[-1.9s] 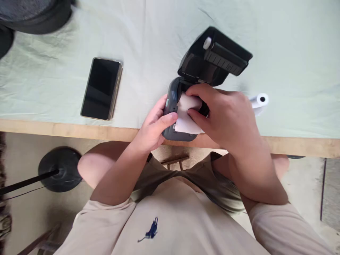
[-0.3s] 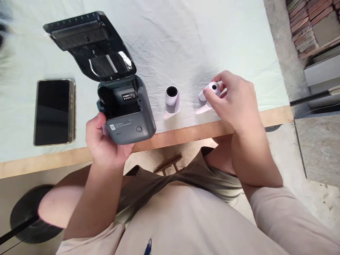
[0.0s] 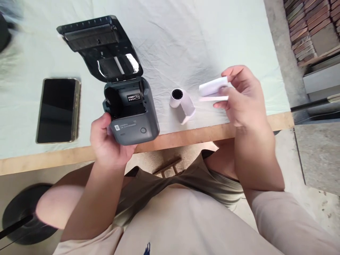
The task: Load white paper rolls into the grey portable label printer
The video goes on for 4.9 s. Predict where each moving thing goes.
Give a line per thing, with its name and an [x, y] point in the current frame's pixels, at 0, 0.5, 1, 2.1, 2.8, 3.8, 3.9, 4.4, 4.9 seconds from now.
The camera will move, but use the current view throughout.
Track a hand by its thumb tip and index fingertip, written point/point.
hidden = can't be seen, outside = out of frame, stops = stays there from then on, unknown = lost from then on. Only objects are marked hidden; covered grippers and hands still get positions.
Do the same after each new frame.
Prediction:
grey portable label printer: [132, 113] [134, 114] [134, 114] [134, 112] [134, 121] [132, 119] [132, 118] [132, 121] [137, 114]
thicker white paper roll with narrow core: [214, 88] [209, 80] [205, 79] [201, 75] [136, 99] [131, 117] [132, 116] [136, 135] [142, 128]
left hand: [108, 109]/[119, 94] [110, 109]/[117, 102] [109, 106]/[120, 101] [111, 107]/[123, 105] [119, 113]/[130, 107] [130, 126]/[130, 108] [136, 128]/[131, 107] [88, 108]/[122, 105] [101, 98]/[125, 109]
right hand: [212, 90]/[220, 79] [212, 77]/[219, 79] [215, 69]/[213, 80] [206, 73]/[214, 58] [145, 99]/[122, 92] [133, 81]/[85, 37] [122, 55]/outside [132, 114]/[111, 100] [133, 114]/[109, 96]

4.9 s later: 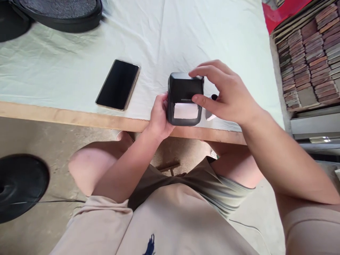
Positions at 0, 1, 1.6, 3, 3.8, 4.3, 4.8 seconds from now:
thin white paper roll with wide black core: [212, 101] [212, 101] [212, 101] [211, 100] [225, 102] [201, 82] [184, 99]
thicker white paper roll with narrow core: [186, 111] [184, 92] [230, 87] [233, 99] stops
left hand: [167, 82]/[177, 95] [163, 84]/[179, 90] [162, 87]/[182, 90] [170, 83]/[186, 84] [168, 83]/[182, 90] [169, 82]/[178, 95] [180, 91]/[180, 93]
right hand: [193, 96]/[184, 80] [191, 92]/[185, 89] [225, 97]/[235, 73] [207, 100]/[208, 94] [226, 99]/[227, 94] [200, 94]/[205, 63] [185, 106]/[183, 110]

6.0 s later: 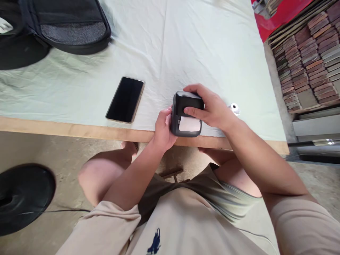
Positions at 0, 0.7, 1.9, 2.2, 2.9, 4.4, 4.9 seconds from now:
grey portable label printer: [187, 115] [188, 114] [190, 113] [191, 113] [193, 112] [192, 116] [194, 114]
thin white paper roll with wide black core: [190, 124] [188, 123] [213, 120] [224, 113] [215, 123] stops
thicker white paper roll with narrow core: [234, 108] [234, 108] [234, 108] [234, 108] [234, 108] [192, 111] [195, 123]
left hand: [175, 102]/[181, 109] [172, 105]/[180, 108] [172, 96]/[186, 107] [177, 97]/[188, 99] [181, 97]/[191, 95] [193, 113]/[188, 107] [195, 118]/[187, 109]
right hand: [185, 111]/[181, 94] [197, 120]/[198, 96] [213, 119]/[216, 110] [222, 117]/[224, 103] [229, 117]/[230, 107] [193, 123]/[188, 123] [222, 78]/[220, 75]

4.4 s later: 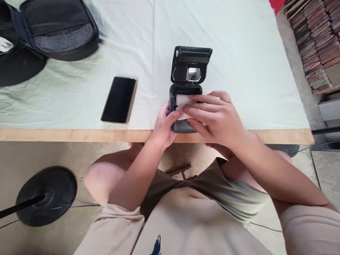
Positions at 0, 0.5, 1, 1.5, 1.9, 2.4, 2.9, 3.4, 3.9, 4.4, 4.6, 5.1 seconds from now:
grey portable label printer: [185, 110] [189, 108] [187, 108] [187, 105] [188, 104] [183, 104] [188, 104] [189, 94] [190, 102] [188, 107] stops
thicker white paper roll with narrow core: [185, 104] [190, 118] [188, 119] [187, 115] [188, 115] [184, 111] [191, 111] [189, 101] [191, 97] [191, 99] [192, 98] [237, 77]
left hand: [185, 106]/[181, 101] [188, 113]/[181, 103] [176, 100]/[181, 100] [167, 97]/[175, 103] [166, 91]/[175, 102] [168, 94]/[180, 95] [178, 93]/[179, 92] [176, 85]/[179, 85] [174, 96]/[179, 93] [179, 97]/[182, 94] [179, 99]/[182, 96] [173, 100]/[181, 95]
right hand: [187, 118]/[183, 119] [216, 62]/[214, 59] [184, 108]/[177, 88] [253, 143]/[244, 127] [326, 198]/[316, 183] [255, 124]/[249, 116] [201, 101]/[195, 89] [197, 94]/[189, 71] [206, 74]/[210, 74] [196, 101]/[190, 99] [196, 103]/[190, 96] [221, 89]/[226, 79]

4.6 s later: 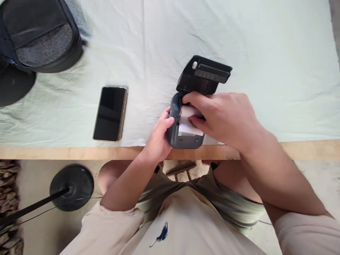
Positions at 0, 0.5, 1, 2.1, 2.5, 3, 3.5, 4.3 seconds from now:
thin white paper roll with wide black core: [218, 131] [218, 131] [218, 131] [192, 115] [189, 119] [191, 136] [186, 141] [194, 119]
thicker white paper roll with narrow core: [189, 115] [251, 88] [242, 97] stops
left hand: [175, 114]/[178, 109] [169, 113]/[177, 109] [166, 113]/[178, 111] [178, 116]/[179, 108] [188, 126]/[180, 111] [188, 133]/[180, 112] [166, 109]/[170, 116] [184, 123]/[185, 117]
right hand: [196, 117]/[188, 108] [228, 97]/[236, 84] [211, 131]/[216, 115] [204, 114]/[183, 97] [194, 133]/[200, 128] [204, 117]/[202, 88] [192, 122]/[187, 98] [202, 118]/[197, 116]

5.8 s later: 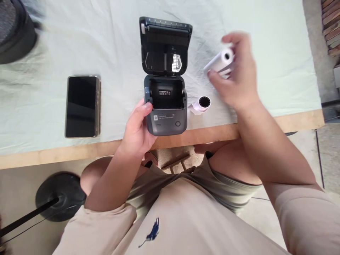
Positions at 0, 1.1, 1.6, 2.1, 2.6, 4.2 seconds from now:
thicker white paper roll with narrow core: [220, 62] [166, 110] [169, 124] [171, 124] hidden [225, 66]
left hand: [155, 100]/[160, 101] [167, 115]/[159, 103] [156, 106]/[160, 102] [149, 98]/[152, 107] unknown
right hand: [203, 73]/[215, 46] [176, 102]/[170, 101] [172, 105]/[164, 83] [173, 110]/[159, 86] [188, 80]/[190, 86] [212, 77]/[212, 65]

